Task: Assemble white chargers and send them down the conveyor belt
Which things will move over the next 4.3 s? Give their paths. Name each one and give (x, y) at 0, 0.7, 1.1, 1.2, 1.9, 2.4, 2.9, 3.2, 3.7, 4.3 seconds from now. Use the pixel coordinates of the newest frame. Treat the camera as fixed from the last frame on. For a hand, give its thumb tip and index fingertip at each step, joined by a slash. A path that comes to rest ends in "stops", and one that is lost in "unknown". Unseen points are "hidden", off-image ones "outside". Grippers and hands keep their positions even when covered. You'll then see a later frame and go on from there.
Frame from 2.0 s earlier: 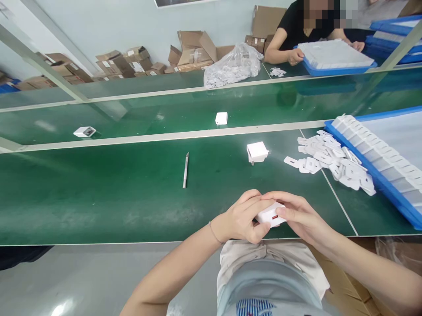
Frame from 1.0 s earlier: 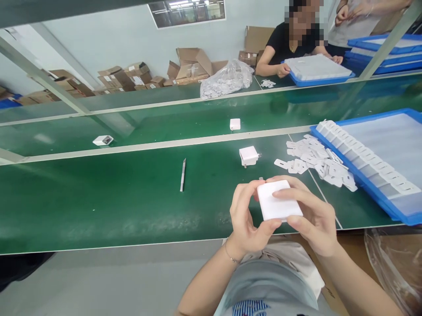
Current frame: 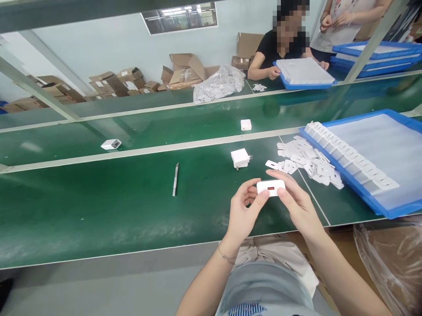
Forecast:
white USB charger: (271, 188) (406, 196) (396, 196) stops
white USB charger: (246, 125) (246, 125) (246, 125) (246, 125) (249, 123) (241, 187) (235, 202) (245, 204) (248, 213) (258, 222)
white charger cover plate: (272, 164) (272, 164) (272, 164) (272, 164) (272, 164) (272, 164) (265, 172) (253, 202) (254, 210) (261, 223)
left hand: (267, 187)/(263, 183) (257, 187)/(256, 193) (223, 182)/(222, 188) (221, 177)/(220, 182) (217, 175)/(217, 167) (256, 201)/(241, 172) (247, 209)/(234, 187) (251, 210)/(243, 188) (263, 221)/(253, 216) (260, 225)/(263, 227)
right hand: (275, 189)/(268, 174) (402, 182)/(408, 194) (405, 173)/(413, 190) (409, 138)/(402, 148) (250, 130)/(246, 119) (274, 163)/(274, 160) (266, 183)/(260, 172) (259, 213)/(244, 199) (258, 214)/(240, 194) (258, 228)/(244, 195)

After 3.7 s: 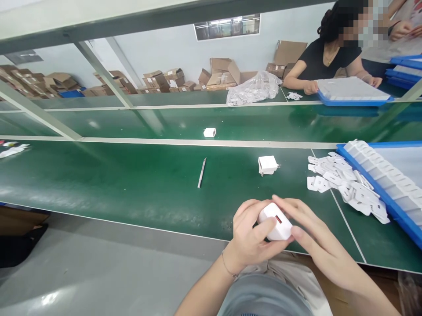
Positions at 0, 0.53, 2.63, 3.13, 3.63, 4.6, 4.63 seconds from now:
white USB charger: (275, 222) (285, 234) (377, 150) hidden hidden hidden hidden
white USB charger: (210, 133) (210, 133) (210, 133) (282, 109) (285, 198) (274, 213) (274, 210)
white charger cover plate: (278, 220) (285, 235) hidden hidden hidden hidden hidden
left hand: (290, 234)/(282, 226) (285, 238)/(292, 241) (238, 168)/(235, 167) (275, 178)/(278, 157) (290, 205)/(286, 178) (286, 229)/(276, 199) (286, 228)/(274, 199)
right hand: (287, 226)/(271, 200) (287, 240)/(272, 202) (371, 139)/(363, 145) (262, 133)/(262, 126) (295, 200)/(273, 155) (317, 177)/(320, 183) (316, 177)/(320, 184)

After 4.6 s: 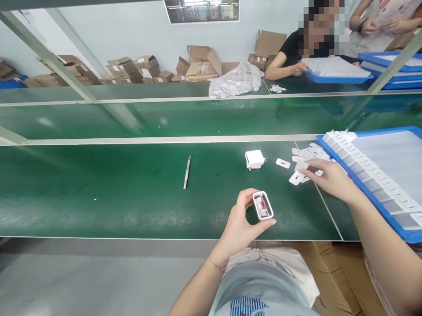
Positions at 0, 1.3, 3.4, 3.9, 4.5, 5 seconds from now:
white USB charger: (262, 205) (267, 218) (400, 135) (361, 136) hidden hidden
white charger cover plate: (301, 167) (273, 218) hidden hidden hidden hidden
left hand: (275, 220)/(262, 193) (280, 235)/(267, 201) unknown
right hand: (299, 168)/(303, 174) (270, 215)/(259, 210) (378, 137)/(377, 138) (349, 144)/(348, 143) (338, 125)/(335, 114) (291, 152)/(294, 149)

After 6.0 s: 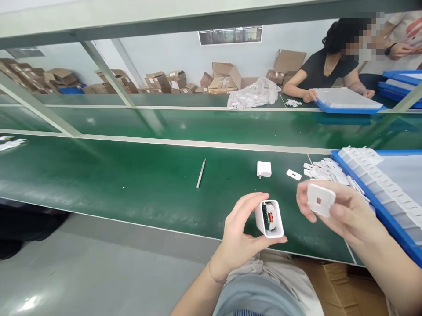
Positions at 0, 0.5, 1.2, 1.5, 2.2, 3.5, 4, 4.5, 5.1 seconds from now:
white USB charger: (269, 219) (273, 216) (269, 217) (274, 229) (277, 228) (383, 165) hidden hidden hidden
white USB charger: (264, 169) (264, 169) (264, 169) (264, 169) (264, 169) (264, 169) (264, 169) (264, 169) (268, 184)
white charger cover plate: (320, 200) (283, 212) (272, 214) (274, 227) (276, 224) hidden hidden hidden hidden
left hand: (289, 240)/(270, 198) (277, 220)/(275, 203) (277, 218)/(272, 215) (283, 228)/(272, 227) (298, 237)/(269, 209) unknown
right hand: (333, 208)/(302, 190) (283, 221)/(279, 205) (274, 226)/(268, 204) (276, 232)/(261, 202) (293, 218)/(264, 203) (389, 152)/(377, 162) unknown

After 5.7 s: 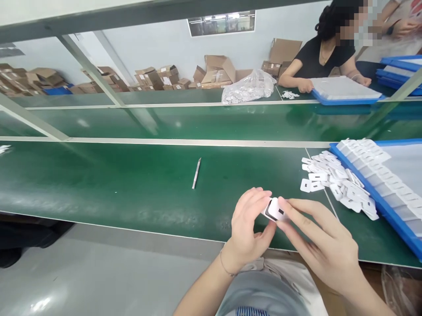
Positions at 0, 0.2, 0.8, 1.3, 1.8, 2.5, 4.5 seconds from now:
white USB charger: (271, 209) (273, 212) (275, 213) (280, 226) (280, 223) (288, 232) (404, 165)
white charger cover plate: (277, 210) (277, 216) (276, 213) (281, 227) (281, 224) (291, 235) hidden
left hand: (273, 218)/(271, 200) (277, 221)/(269, 202) (278, 221)/(285, 225) (276, 223)/(279, 233) (275, 222)/(282, 230) (276, 228)/(285, 237) unknown
right hand: (285, 221)/(277, 202) (288, 227)/(274, 207) (293, 226)/(280, 207) (285, 228)/(269, 200) (287, 224)/(274, 206) (284, 237)/(272, 211) (408, 166)/(405, 166)

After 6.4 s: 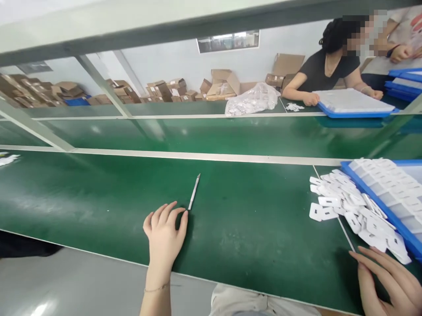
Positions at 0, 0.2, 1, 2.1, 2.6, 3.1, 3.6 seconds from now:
slim silver craft knife: (194, 192) (194, 192) (194, 192) (194, 192) (194, 192) (194, 197) (261, 216)
left hand: (183, 215)/(183, 214) (180, 215)/(181, 215) (181, 216)/(183, 216) (179, 219)/(184, 216) (186, 215)/(184, 213) (193, 208)/(194, 213) (250, 241)/(250, 238)
right hand: (358, 269)/(351, 260) (358, 269)/(352, 262) (356, 272)/(348, 263) (264, 163)/(267, 162) (246, 202)/(246, 204) (252, 203)/(250, 206) (250, 211)/(244, 210)

